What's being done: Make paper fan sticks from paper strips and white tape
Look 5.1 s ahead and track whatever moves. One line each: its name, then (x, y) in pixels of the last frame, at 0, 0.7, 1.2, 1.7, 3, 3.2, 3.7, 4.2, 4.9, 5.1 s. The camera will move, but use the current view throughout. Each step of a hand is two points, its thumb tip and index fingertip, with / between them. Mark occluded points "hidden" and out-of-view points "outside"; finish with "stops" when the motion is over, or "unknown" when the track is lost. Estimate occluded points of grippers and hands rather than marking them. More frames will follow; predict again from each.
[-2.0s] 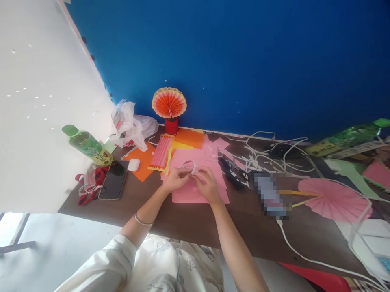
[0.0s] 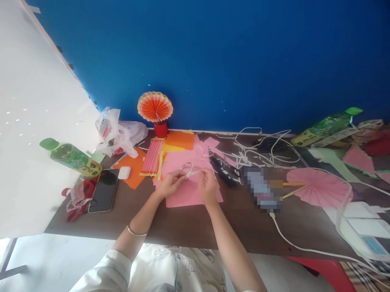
white tape roll: (187, 170) (184, 173) (183, 173) (184, 169) (127, 161) stops
white tape strip: (196, 172) (200, 172) (202, 171) (204, 172) (199, 191) (187, 194) (184, 188) (176, 207) (206, 221) (204, 222)
left hand: (185, 177)/(187, 178) (187, 180)/(187, 181) (192, 186)/(191, 187) (189, 180)/(191, 185) (128, 172)/(127, 159) (168, 191)/(169, 177) (178, 189)/(183, 187) (186, 202)/(189, 196) unknown
right hand: (201, 173)/(198, 171) (206, 172)/(203, 170) (215, 175)/(209, 174) (224, 177)/(217, 176) (219, 182)/(220, 178) (204, 182)/(206, 180) (199, 180)/(193, 181) (189, 193)/(190, 195) (207, 196)/(208, 199) (205, 196)/(206, 200)

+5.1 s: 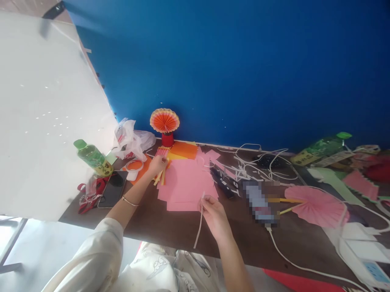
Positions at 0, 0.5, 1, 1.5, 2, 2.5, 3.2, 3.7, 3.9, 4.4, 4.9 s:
yellow paper strip: (160, 175) (176, 183) (181, 186) (182, 186) (182, 187) (181, 187) (180, 187) (180, 186) (181, 186) (182, 186) (182, 181)
white tape strip: (200, 222) (191, 204) (181, 181) (183, 183) (183, 184) (183, 184) (182, 187) (183, 186) (183, 186) (183, 186) (182, 181)
left hand: (168, 162)/(167, 163) (177, 168)/(176, 166) (178, 169)/(179, 171) (179, 171)/(180, 172) (179, 172)/(181, 173) (180, 172)/(181, 173) (177, 169)/(179, 172) stops
right hand: (202, 199)/(203, 203) (191, 184)/(191, 186) (179, 171)/(179, 174) (180, 171)/(182, 176) (180, 172)/(181, 176) (180, 172)/(181, 176) (178, 174)/(180, 176) (178, 174)/(181, 177) (179, 174)/(181, 177) (178, 175)/(181, 176) (179, 175)/(179, 175)

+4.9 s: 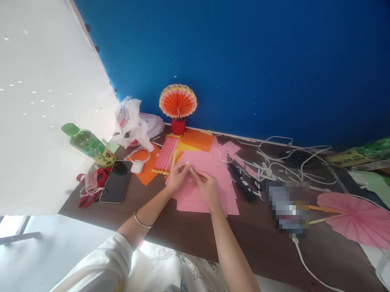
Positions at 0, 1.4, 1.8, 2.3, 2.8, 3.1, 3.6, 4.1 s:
yellow paper strip: (196, 180) (193, 174) (193, 172) (193, 170) (191, 168) (190, 167) (185, 164) (184, 163)
white tape strip: (196, 180) (193, 174) (193, 172) (193, 170) (191, 168) (190, 167) (185, 164) (184, 163)

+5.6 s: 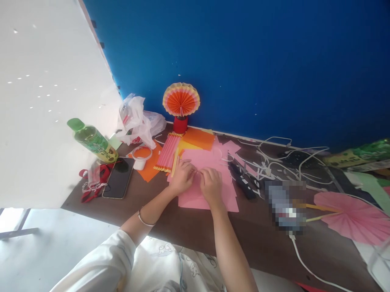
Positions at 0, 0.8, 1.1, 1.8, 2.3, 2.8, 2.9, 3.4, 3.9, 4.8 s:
white tape roll: (143, 152) (143, 152) (143, 152) (143, 152) (143, 152) (143, 152) (143, 152) (143, 152) (143, 152) (198, 176)
yellow paper strip: (188, 165) (184, 162) (191, 172) (191, 172) (191, 172) (179, 160) (176, 158) (180, 159) (184, 160) (187, 163)
left hand: (194, 171)/(196, 173) (199, 172)/(201, 173) (209, 191)/(213, 191) (206, 189)/(208, 189) (206, 188)/(208, 190) (197, 177)/(199, 179) (186, 167)/(188, 167) (178, 159)/(177, 159) (188, 162)/(186, 161) (202, 185)/(205, 178)
right hand: (201, 173)/(198, 173) (241, 177)/(241, 177) (255, 189)/(253, 189) (255, 189)/(250, 190) (253, 189)/(249, 192) (250, 185)/(248, 186) (249, 185)/(249, 188) (237, 188)/(245, 192) (242, 186)/(244, 185) (210, 185)/(206, 177)

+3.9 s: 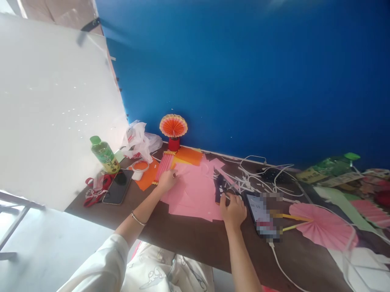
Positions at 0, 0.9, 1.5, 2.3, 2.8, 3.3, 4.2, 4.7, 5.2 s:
white tape roll: (141, 165) (187, 186) (189, 184) (187, 182) (194, 188) (196, 187) (181, 186) (151, 165) (151, 166)
white tape strip: hidden hidden hidden hidden hidden hidden (206, 189) (202, 180) (192, 190)
left hand: (178, 174)/(177, 173) (188, 190)/(191, 185) (188, 197)/(193, 187) (187, 196)/(192, 188) (189, 197)/(193, 190) (188, 193)/(193, 192) (188, 194)/(183, 193) (167, 175)/(163, 164) (187, 191)/(190, 188)
right hand: (223, 195)/(226, 194) (194, 191)/(191, 184) (193, 194)/(192, 191) (193, 191)/(193, 192) (197, 190)/(197, 193) (199, 188)/(198, 189) (221, 183)/(225, 183) (217, 183)/(218, 184) (197, 189)/(195, 189)

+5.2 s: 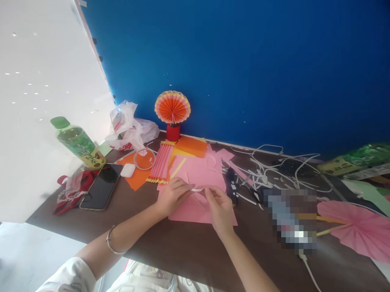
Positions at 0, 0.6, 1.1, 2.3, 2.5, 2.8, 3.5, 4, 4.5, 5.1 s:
white tape strip: (198, 190) (199, 190) (195, 196) (221, 209) (221, 214) (230, 211) (237, 217) (217, 205) (217, 210) (217, 212)
orange paper strip: (172, 164) (172, 164) (172, 164) (172, 167) (175, 169) (178, 166) (212, 195) (217, 198) stops
left hand: (192, 191)/(196, 186) (192, 192)/(195, 187) (197, 198)/(199, 195) (169, 176)/(167, 173) (168, 173)/(166, 176) (174, 159)/(168, 159) (199, 171)/(198, 172) (203, 181)/(206, 188) (203, 185)/(207, 192) (204, 186)/(205, 194)
right hand: (206, 189)/(202, 188) (204, 190)/(202, 190) (206, 193)/(202, 187) (226, 186)/(222, 181) (225, 187)/(223, 183) (233, 185)/(229, 185) (226, 186)/(226, 189) (210, 185)/(208, 186) (205, 185)/(204, 187) (205, 185)/(204, 187)

